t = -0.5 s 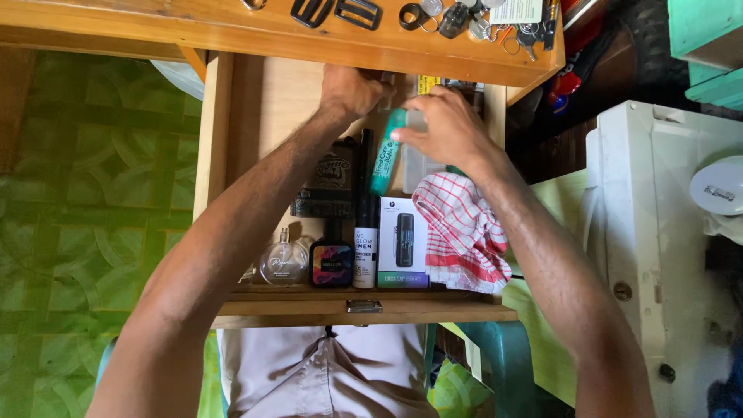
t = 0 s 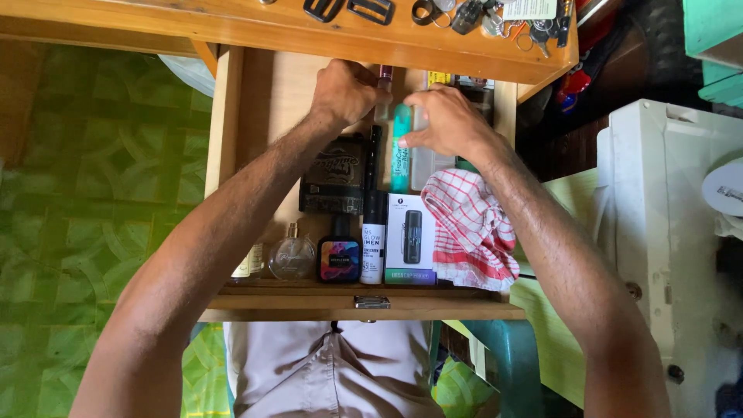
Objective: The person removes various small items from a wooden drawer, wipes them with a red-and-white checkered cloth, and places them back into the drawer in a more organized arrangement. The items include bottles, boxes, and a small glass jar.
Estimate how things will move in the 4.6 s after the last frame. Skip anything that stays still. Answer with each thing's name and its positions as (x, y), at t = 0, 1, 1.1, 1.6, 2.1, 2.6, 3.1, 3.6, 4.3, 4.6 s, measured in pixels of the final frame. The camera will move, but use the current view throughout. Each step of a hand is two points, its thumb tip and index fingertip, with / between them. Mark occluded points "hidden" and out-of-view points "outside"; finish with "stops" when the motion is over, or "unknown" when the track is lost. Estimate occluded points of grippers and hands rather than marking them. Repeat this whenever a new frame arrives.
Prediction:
green FreshCare tube: (401, 149) (388, 171) (388, 171) (388, 171) (391, 163) (354, 148) (247, 173) (234, 169) (211, 187) (220, 192)
small roller bottle with purple cap: (384, 91) (338, 93) (338, 92) (365, 96) (393, 93) (349, 77) (269, 91) (269, 94) (271, 99) (267, 106)
slim black tube: (373, 158) (372, 160) (370, 159) (417, 129) (434, 142) (416, 149) (363, 155) (354, 160) (279, 183) (279, 183)
left hand: (385, 98)/(380, 93) (349, 121)/(345, 109) (349, 116)/(344, 111) (378, 125)/(368, 113) (414, 139)/(385, 101) (389, 125)/(381, 76) (317, 136)/(285, 130) (319, 140)/(297, 138) (303, 158)/(275, 120) (293, 166)/(258, 126)
right hand: (399, 147)/(405, 102) (370, 155)/(378, 127) (369, 158)/(378, 126) (417, 108)/(425, 93) (435, 116)/(439, 99) (416, 120)/(422, 103) (370, 126)/(377, 115) (367, 134)/(375, 123) (352, 112)/(361, 94) (309, 146)/(297, 109)

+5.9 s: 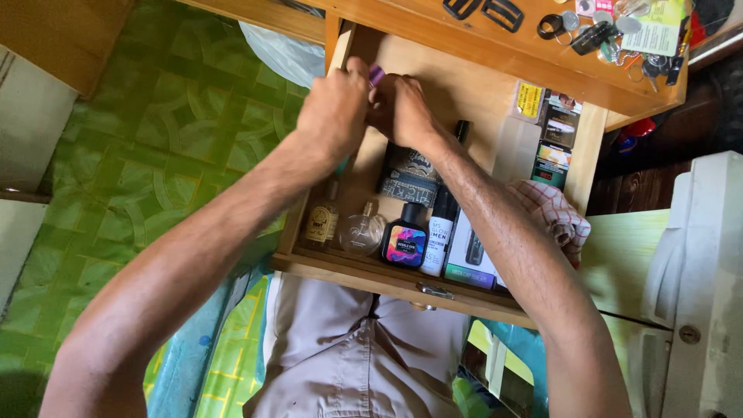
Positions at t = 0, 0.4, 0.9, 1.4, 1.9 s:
green FreshCare tube: (341, 164) (344, 134) (339, 134) (338, 134) (374, 101)
small roller bottle with purple cap: (373, 80) (335, 71) (329, 74) (327, 77) (341, 75)
left hand: (336, 102)/(349, 82) (329, 112)/(317, 79) (329, 115)/(314, 85) (330, 118)/(312, 87) (346, 113)/(328, 87)
right hand: (368, 110)/(375, 107) (373, 121)/(339, 97) (380, 142)/(364, 120) (371, 150)/(380, 135) (403, 107)/(389, 96)

